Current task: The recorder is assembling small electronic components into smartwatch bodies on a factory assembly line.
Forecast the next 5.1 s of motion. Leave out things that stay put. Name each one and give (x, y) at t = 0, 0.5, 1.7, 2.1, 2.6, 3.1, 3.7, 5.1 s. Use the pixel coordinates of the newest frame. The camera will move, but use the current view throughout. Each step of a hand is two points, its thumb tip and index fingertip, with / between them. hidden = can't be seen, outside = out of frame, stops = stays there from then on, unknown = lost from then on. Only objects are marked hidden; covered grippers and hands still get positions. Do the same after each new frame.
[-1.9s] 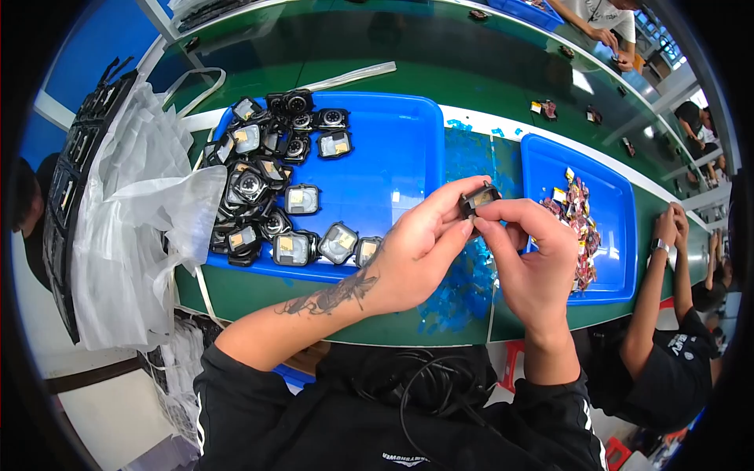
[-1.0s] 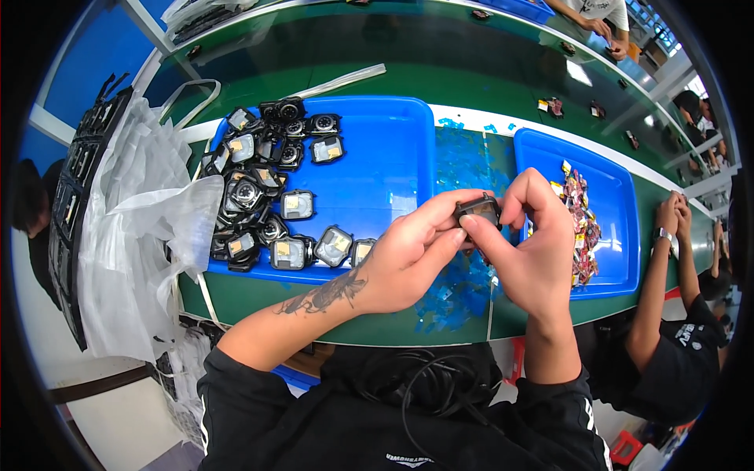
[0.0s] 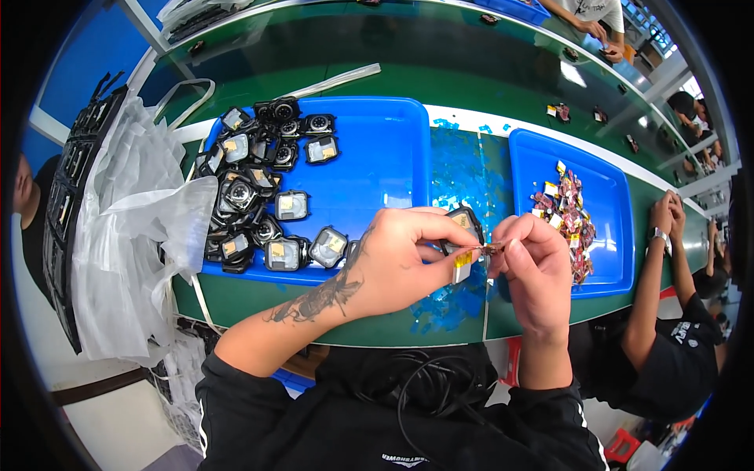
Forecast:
black smartwatch body: (464, 224) (465, 229) (479, 99) (535, 97) stops
red circuit board with battery: (483, 251) (473, 241) (471, 94) (532, 93) stops
black smartwatch body: (291, 205) (291, 205) (281, 159) (406, 206) (427, 215) (429, 204) (441, 217) (450, 223)
red circuit board with battery: hidden hidden hidden hidden hidden (574, 227) (477, 240) (491, 263)
left hand: (463, 266)/(474, 247) (468, 254)/(486, 214) (300, 217)/(294, 190) (402, 213)/(411, 192) (433, 207)/(438, 190) (435, 209)/(440, 183) (470, 245)/(470, 251) (469, 269)/(474, 259)
right hand: (500, 252)/(505, 244) (482, 240)/(505, 224) (471, 102)/(486, 88) (409, 239)/(413, 221) (573, 202)/(578, 196) (585, 215)/(581, 212) (500, 261)/(493, 238) (501, 255)/(499, 257)

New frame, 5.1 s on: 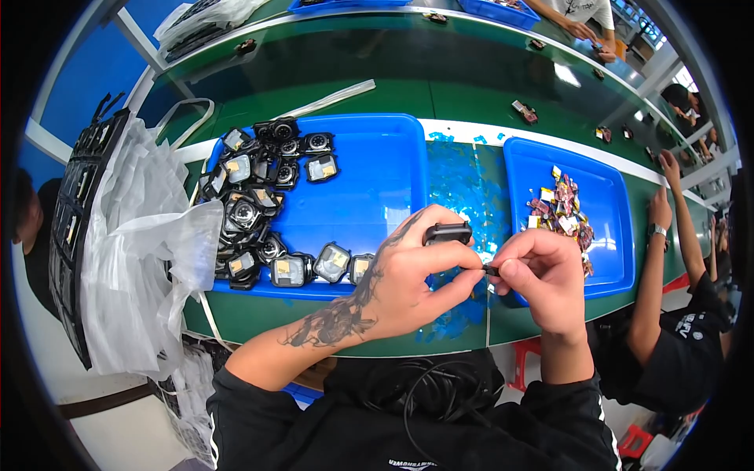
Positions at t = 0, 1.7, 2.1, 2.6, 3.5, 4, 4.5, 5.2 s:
black smartwatch body: (448, 234) (459, 208) (468, 214) (475, 227) (464, 237) (471, 247) stops
red circuit board with battery: (490, 271) (461, 246) (469, 249) (476, 263) (479, 270) (496, 251) (484, 245) (484, 241)
left hand: (469, 277)/(473, 268) (451, 233)/(455, 181) (458, 242)/(470, 197) (459, 246)/(475, 205) (460, 266)/(469, 247) (469, 268)/(475, 250) (467, 260)/(476, 224) (469, 267)/(480, 213)
right hand: (499, 262)/(497, 264) (478, 237)/(480, 223) (475, 233)/(477, 225) (478, 231)/(510, 235) (491, 265)/(490, 259) (484, 264)/(501, 238) (491, 251)/(511, 233) (480, 254)/(505, 233)

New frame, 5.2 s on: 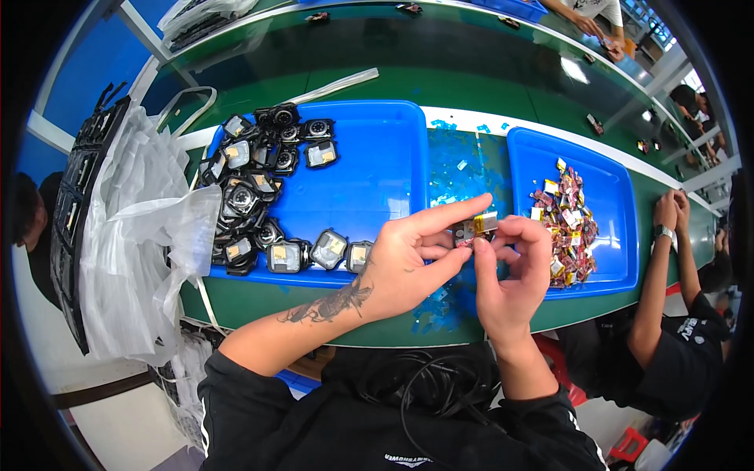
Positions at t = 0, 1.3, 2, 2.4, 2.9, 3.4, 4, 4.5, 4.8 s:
black smartwatch body: (469, 232) (501, 84) stops
red circuit board with battery: (478, 228) (500, 80) stops
black smartwatch body: (320, 154) (368, 174) (429, 199) (441, 196) (436, 201) (437, 203) (431, 200) (448, 207) (416, 180)
red circuit board with battery: hidden hidden (557, 204) (484, 242) (468, 239) (462, 250) (459, 250) (473, 239) (482, 255)
left hand: (465, 256)/(477, 201) (378, 177)/(380, 168) (424, 206)/(444, 176) (463, 252)/(478, 219) (459, 250)/(461, 237) (459, 247)/(460, 236) (459, 245)/(457, 234) (447, 220)/(467, 182) (431, 200)/(447, 169)
right hand: (477, 243)/(503, 222) (553, 158)/(555, 157) (560, 207)/(562, 199) (504, 229)/(505, 210) (483, 229)/(479, 225) (485, 228)/(484, 235) (494, 214)/(498, 192) (472, 221)/(464, 204) (479, 224)/(470, 197)

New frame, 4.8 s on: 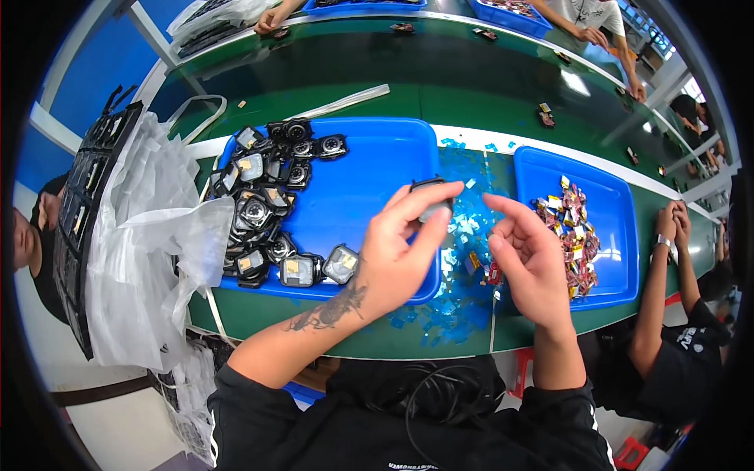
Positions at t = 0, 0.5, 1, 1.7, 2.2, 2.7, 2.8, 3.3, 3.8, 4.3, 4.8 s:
black smartwatch body: (431, 200) (426, 201) (430, 215) (442, 230) (431, 217) (446, 230) (444, 227) (430, 229) (441, 245) (466, 230) (484, 241)
red circuit board with battery: (491, 272) hidden hidden (517, 304) (524, 310) (521, 322) (504, 322) (491, 325) (478, 328) (498, 300) (485, 288)
left hand: (444, 219)/(460, 189) (411, 219)/(454, 211) (418, 236)/(442, 232) (439, 251)/(480, 232) (432, 236)/(462, 220) (447, 233)/(455, 202) (452, 234)/(462, 204) (446, 237)/(446, 212) (472, 271)/(470, 236) (464, 242)/(469, 189) (471, 269)/(484, 224)
right hand: (489, 243)/(481, 217) (512, 281)/(487, 244) (507, 288)/(479, 259) (526, 278)/(506, 239) (526, 277)/(492, 235) (530, 300)/(525, 254) (513, 303)/(500, 267) (497, 318)/(469, 296) (483, 315)/(477, 269) (502, 289)/(500, 273) (486, 262)/(489, 255)

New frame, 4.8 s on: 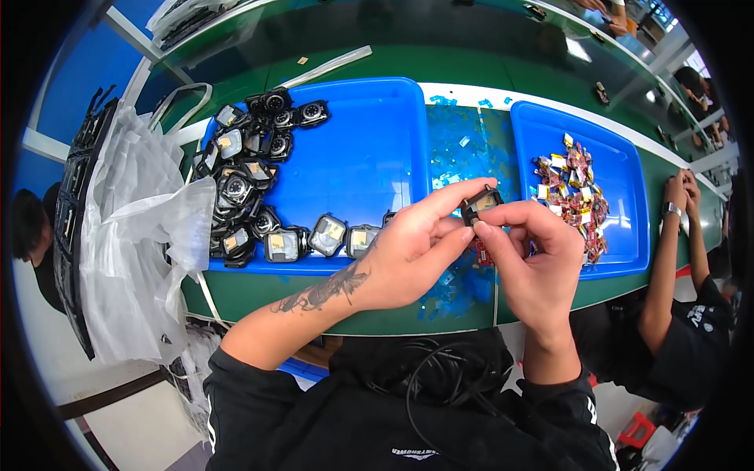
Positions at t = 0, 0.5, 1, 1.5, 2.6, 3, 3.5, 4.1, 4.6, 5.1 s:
black smartwatch body: (482, 204) (489, 206) (502, 217) (477, 211) (479, 218) (453, 116) (485, 51) stops
red circuit board with battery: (483, 256) (491, 252) (498, 253) (485, 251) (490, 235) (462, 112) (487, 47) stops
black smartwatch body: (328, 234) (328, 234) (328, 234) (328, 234) (328, 234) (328, 234) (343, 207) (427, 178) (439, 190) (451, 204)
red circuit board with battery: hidden hidden hidden hidden hidden hidden hidden (548, 167) (479, 215) (484, 234)
left hand: (467, 235)/(481, 185) (464, 239)/(481, 190) (472, 232)/(492, 187) (462, 245)/(491, 225) (474, 245)/(494, 197) (413, 203)/(412, 153) (351, 207)/(349, 192) (437, 181)/(452, 161) (478, 228)/(475, 211) (469, 240)/(468, 225)
right hand: (485, 227)/(487, 219) (483, 226)/(489, 225) (490, 241)/(523, 214) (498, 252)/(503, 241) (485, 237)/(507, 197) (479, 123)/(476, 89) (493, 53)/(500, 51) (545, 172)/(553, 162) (478, 241)/(485, 224) (486, 224)/(487, 230)

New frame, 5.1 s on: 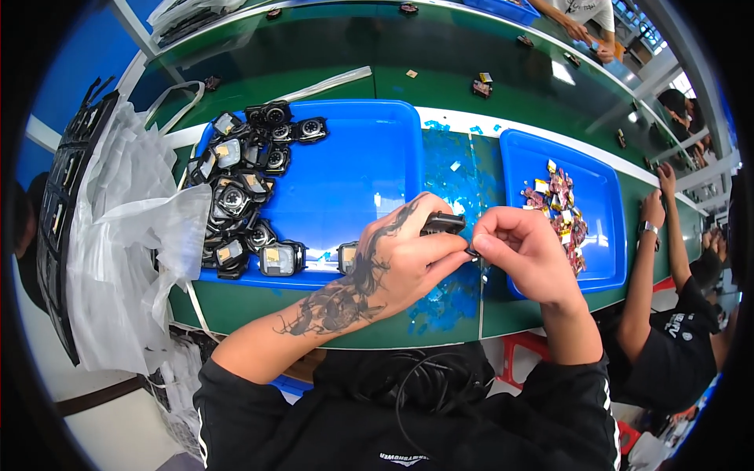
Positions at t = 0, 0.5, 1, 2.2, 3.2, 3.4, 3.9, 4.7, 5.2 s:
black smartwatch body: (443, 224) (432, 213) (459, 214) (471, 225) (464, 223) (460, 224) (467, 242) (467, 235) (464, 236)
red circuit board with battery: (472, 252) (471, 237) (468, 247) (461, 257) (466, 255) (474, 259) (481, 267) (479, 245) (467, 253)
left hand: (458, 257)/(458, 243) (459, 246)/(459, 233) (449, 234)/(455, 181) (452, 246)/(466, 206) (450, 251)/(478, 224) (449, 256)/(475, 232) (457, 271)/(469, 259) (462, 256)/(483, 221) (458, 257)/(476, 204)
right hand: (475, 243)/(475, 248) (473, 236)/(471, 226) (467, 231)/(463, 210) (475, 236)/(495, 235) (472, 255)/(481, 247) (481, 262)/(484, 250) (491, 265)/(498, 262) (486, 248)/(511, 228) (472, 249)/(488, 220)

